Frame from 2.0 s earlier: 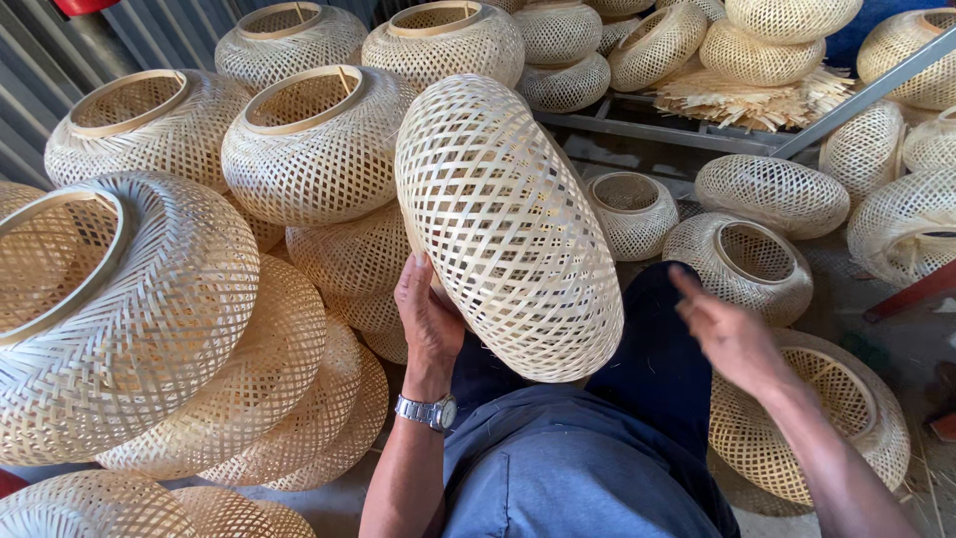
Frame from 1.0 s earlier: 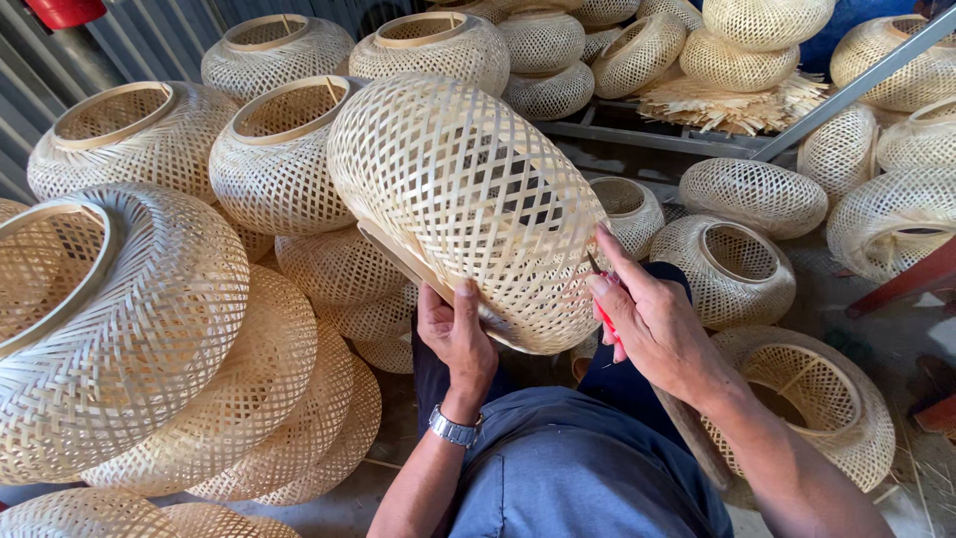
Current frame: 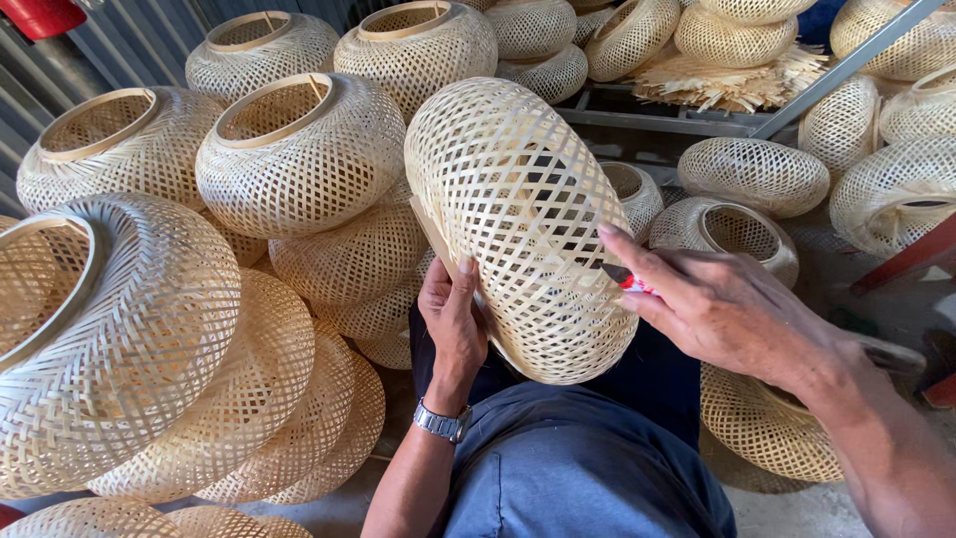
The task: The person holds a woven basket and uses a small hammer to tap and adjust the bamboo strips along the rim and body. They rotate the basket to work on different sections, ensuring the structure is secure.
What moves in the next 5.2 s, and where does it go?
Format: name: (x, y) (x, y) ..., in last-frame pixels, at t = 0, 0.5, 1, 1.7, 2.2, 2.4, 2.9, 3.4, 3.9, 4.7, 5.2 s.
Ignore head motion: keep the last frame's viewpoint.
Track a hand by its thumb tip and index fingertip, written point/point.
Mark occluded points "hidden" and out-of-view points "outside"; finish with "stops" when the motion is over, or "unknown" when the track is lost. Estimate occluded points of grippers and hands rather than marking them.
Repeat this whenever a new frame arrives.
round woven bamboo basket: (523, 230) (522, 234) (515, 233) (518, 233) (521, 239) (523, 241) (520, 243) (516, 243) (515, 247) (521, 251) (504, 241)
long-handled knife tool with red-and-white wrap: (754, 317) (751, 330) (733, 321) (709, 330) (755, 318) (756, 317) (696, 351) (690, 363) (704, 353) (699, 321) (690, 346)
left hand: (464, 264)/(471, 245) (465, 262)/(473, 244) (429, 257)/(448, 244) (426, 256)/(450, 244) (431, 256)/(453, 242) (433, 258)/(453, 239) (429, 259)/(452, 243) (432, 262)/(452, 249) (428, 260)/(448, 247) (470, 257)/(474, 238) (477, 254)/(472, 234)
right hand: (631, 311)/(600, 224) (606, 332)/(557, 298) (672, 296)/(669, 228) (624, 323)/(608, 238) (619, 321)/(576, 233) (618, 320)/(569, 266) (616, 315)/(603, 228) (601, 300)/(585, 249) (654, 265)/(644, 224) (600, 288)/(591, 249) (611, 291)/(602, 237)

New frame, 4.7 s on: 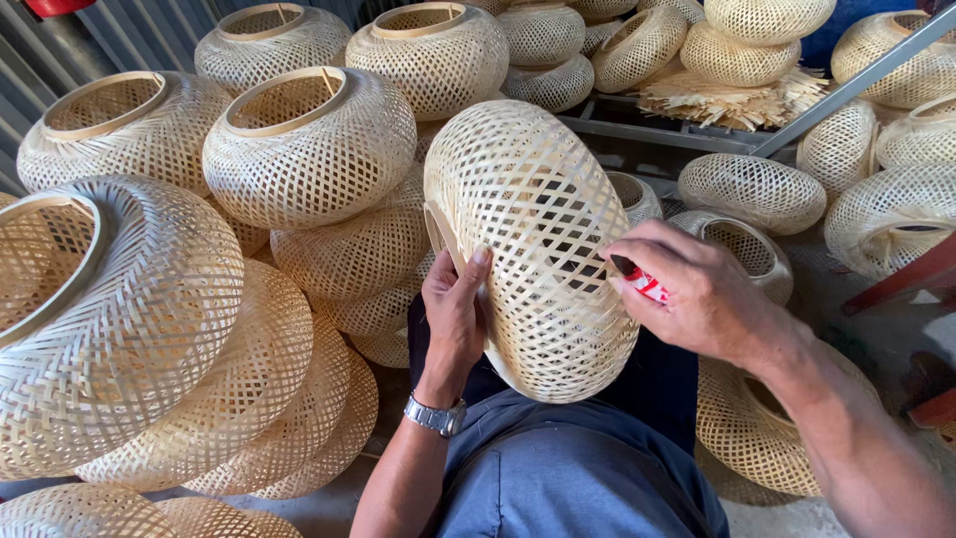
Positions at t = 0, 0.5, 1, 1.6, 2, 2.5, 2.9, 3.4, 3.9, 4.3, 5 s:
round woven bamboo basket: (530, 251) (513, 241) (495, 227) (499, 237) (536, 240) (545, 252) (546, 250) (560, 253) (563, 257) (559, 247) (556, 241)
long-handled knife tool with red-and-white wrap: (710, 329) (699, 353) (694, 368) (702, 337) (735, 311) (688, 325) (710, 314) (699, 322) stops
left hand: (479, 255)/(483, 237) (487, 253)/(482, 232) (506, 269)/(490, 253) (483, 262)/(474, 242) (483, 228)/(487, 216) (497, 236)/(503, 226) (495, 231)/(503, 223) (511, 232)/(519, 222) (517, 240)/(523, 231) (520, 246)/(520, 234) (498, 248)/(505, 232)
right hand: (611, 291)/(604, 252) (621, 295)/(613, 241) (618, 289)/(622, 226) (665, 247)/(661, 206) (653, 286)/(655, 240) (612, 281)/(623, 249) (624, 279)/(629, 242) (610, 295)/(593, 251) (615, 301)/(613, 264) (613, 293)/(632, 255) (617, 283)/(634, 243)

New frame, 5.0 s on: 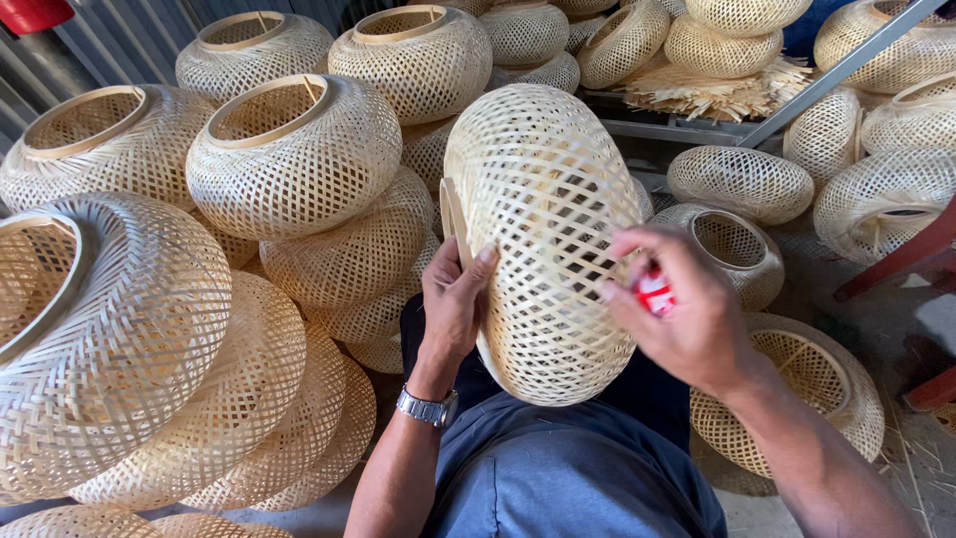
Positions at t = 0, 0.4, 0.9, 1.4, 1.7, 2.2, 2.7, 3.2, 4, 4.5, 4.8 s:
round woven bamboo basket: (544, 244) (536, 241) (497, 221) (509, 247) (522, 254) (539, 254) (510, 235) (515, 254) (497, 250) (496, 262) (486, 235)
long-handled knife tool with red-and-white wrap: (683, 326) (717, 348) (657, 411) (681, 336) (670, 310) (674, 269) (672, 298) (636, 326) (658, 329) (641, 343) (654, 360)
left hand: (486, 252)/(493, 236) (476, 253)/(481, 236) (463, 266)/(455, 241) (451, 267)/(455, 248) (465, 252)/(472, 241) (478, 232)/(492, 226) (463, 250)/(467, 230) (491, 258)/(489, 251) (470, 300)/(466, 275) (408, 254)/(436, 249) (442, 253)/(437, 241)
right hand: (605, 284)/(620, 243) (655, 289)/(651, 261) (631, 312)/(616, 300) (613, 298)/(626, 245) (589, 283)/(588, 236) (601, 277)/(588, 242) (607, 252)/(630, 202) (562, 307)/(538, 252) (593, 292)/(597, 235) (569, 303)/(579, 253) (623, 282)/(609, 263)

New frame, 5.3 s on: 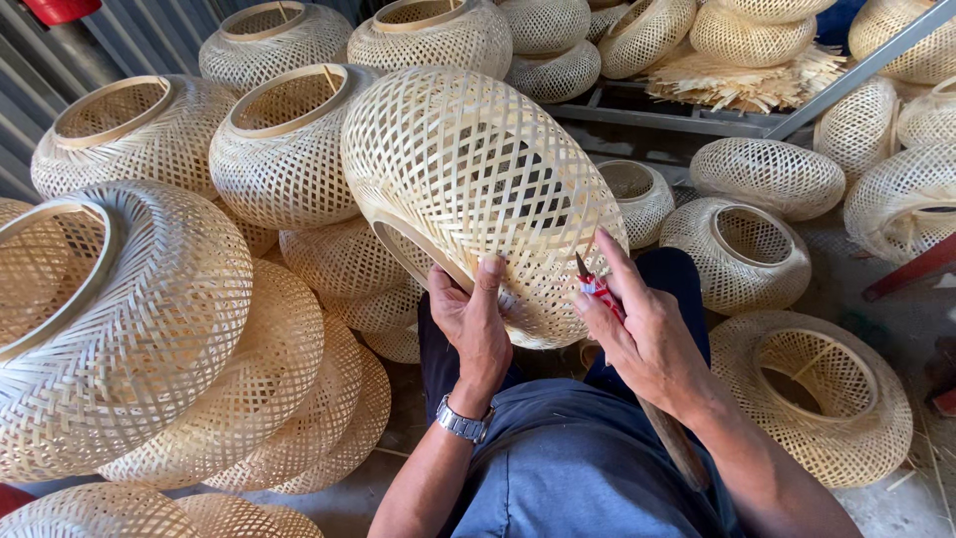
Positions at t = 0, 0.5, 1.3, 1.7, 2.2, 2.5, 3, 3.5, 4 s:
round woven bamboo basket: (485, 206) (499, 220) (531, 217) (532, 219) (525, 228) (535, 232) (532, 163) (612, 106) (591, 165)
long-handled knife tool with red-and-white wrap: (642, 374) (675, 366) (720, 319) (658, 346) (684, 323) (701, 322) (679, 344) (630, 339) (627, 352)
left hand: (487, 263)/(464, 246) (482, 262)/(470, 246) (464, 249)/(476, 238) (487, 260)/(487, 245) (467, 265)/(474, 249) (470, 268)/(481, 255) (502, 262)/(491, 236) (504, 235)/(516, 176) (509, 107)/(530, 102)
right hand: (579, 302)/(599, 229) (637, 267)/(642, 221) (651, 275)/(669, 219) (581, 313)/(597, 272) (633, 272)/(651, 246) (632, 278)/(650, 230) (673, 242)/(653, 254) (652, 261)/(615, 269) (624, 287)/(606, 292)

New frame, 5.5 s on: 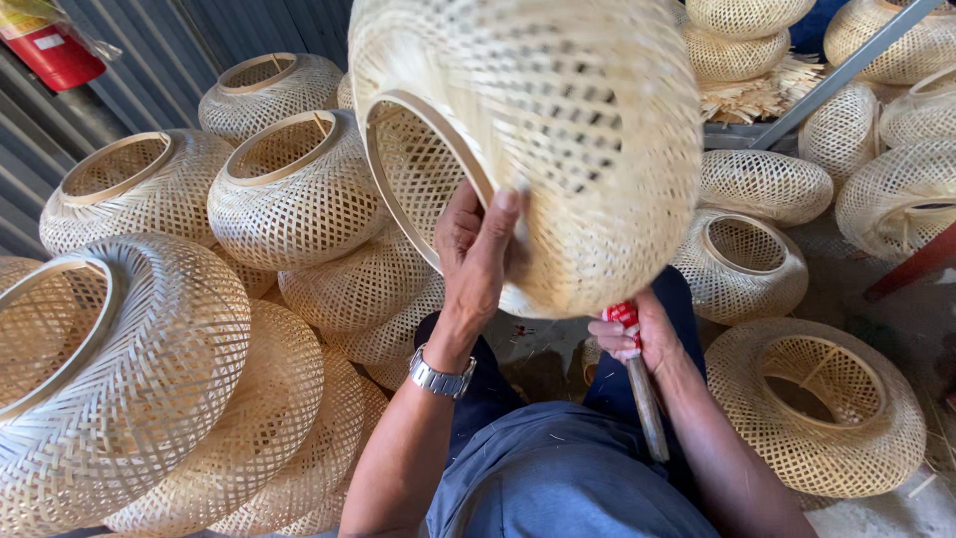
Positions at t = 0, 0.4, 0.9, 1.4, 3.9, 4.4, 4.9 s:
round woven bamboo basket: (526, 138) (488, 181) (487, 233) (486, 246) hidden (561, 177) (566, 171)
long-handled knife tool with red-and-white wrap: (635, 362) (631, 375) (683, 317) (673, 322) hidden hidden (661, 444)
left hand: (504, 195)/(508, 169) (485, 192)/(465, 166) (508, 242)/(474, 206) (506, 256)/(476, 222) unknown
right hand: (631, 277)/(578, 307) (609, 298)/(594, 324) (611, 280)/(631, 239) (595, 294)/(616, 243) (648, 432)/(654, 416) (613, 432)/(622, 409) (635, 448)/(653, 402)

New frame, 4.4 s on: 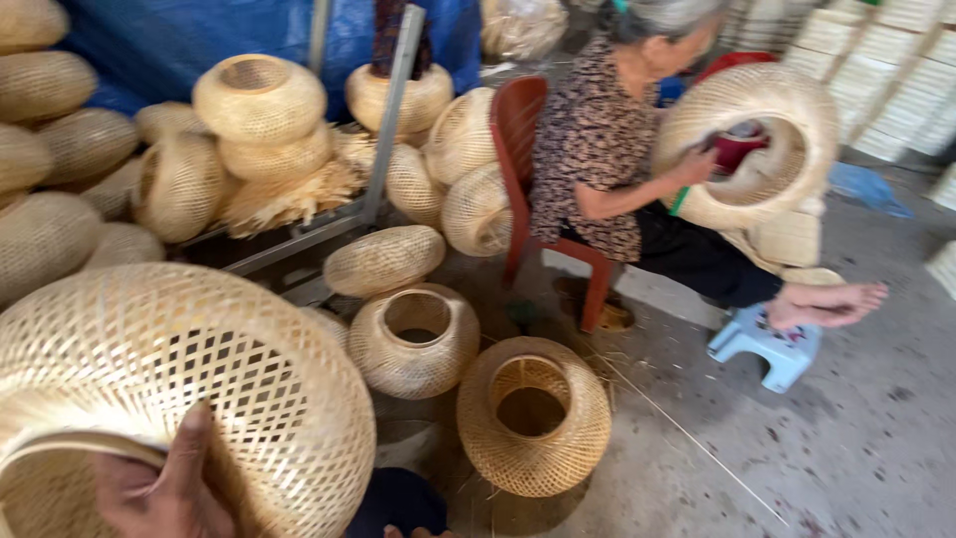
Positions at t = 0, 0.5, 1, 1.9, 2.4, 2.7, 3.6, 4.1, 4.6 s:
round woven bamboo basket: (164, 433) (174, 405) (183, 402) (180, 428) (196, 415) (188, 420) (155, 429) (142, 431) (136, 429)
long-handled knife tool with red-and-white wrap: hidden (479, 523) (470, 423) (352, 423) (371, 390) (360, 400) (358, 395) (354, 405) (385, 373)
left hand: (200, 413)/(146, 391) (116, 435)/(91, 415) (131, 422)/(110, 401) (181, 430)/(146, 422) (160, 443)/(134, 417) (163, 449)/(137, 417) (185, 443)/(142, 420) (180, 450)/(131, 415) (175, 451)/(120, 427)
right hand: (437, 537)/(430, 506) outside/(450, 488) (433, 430)/(416, 388) (300, 441)/(296, 395) (317, 397)/(309, 353) (298, 416)/(287, 366) (294, 432)/(283, 396) (284, 430)/(274, 388) (337, 383)/(333, 335)

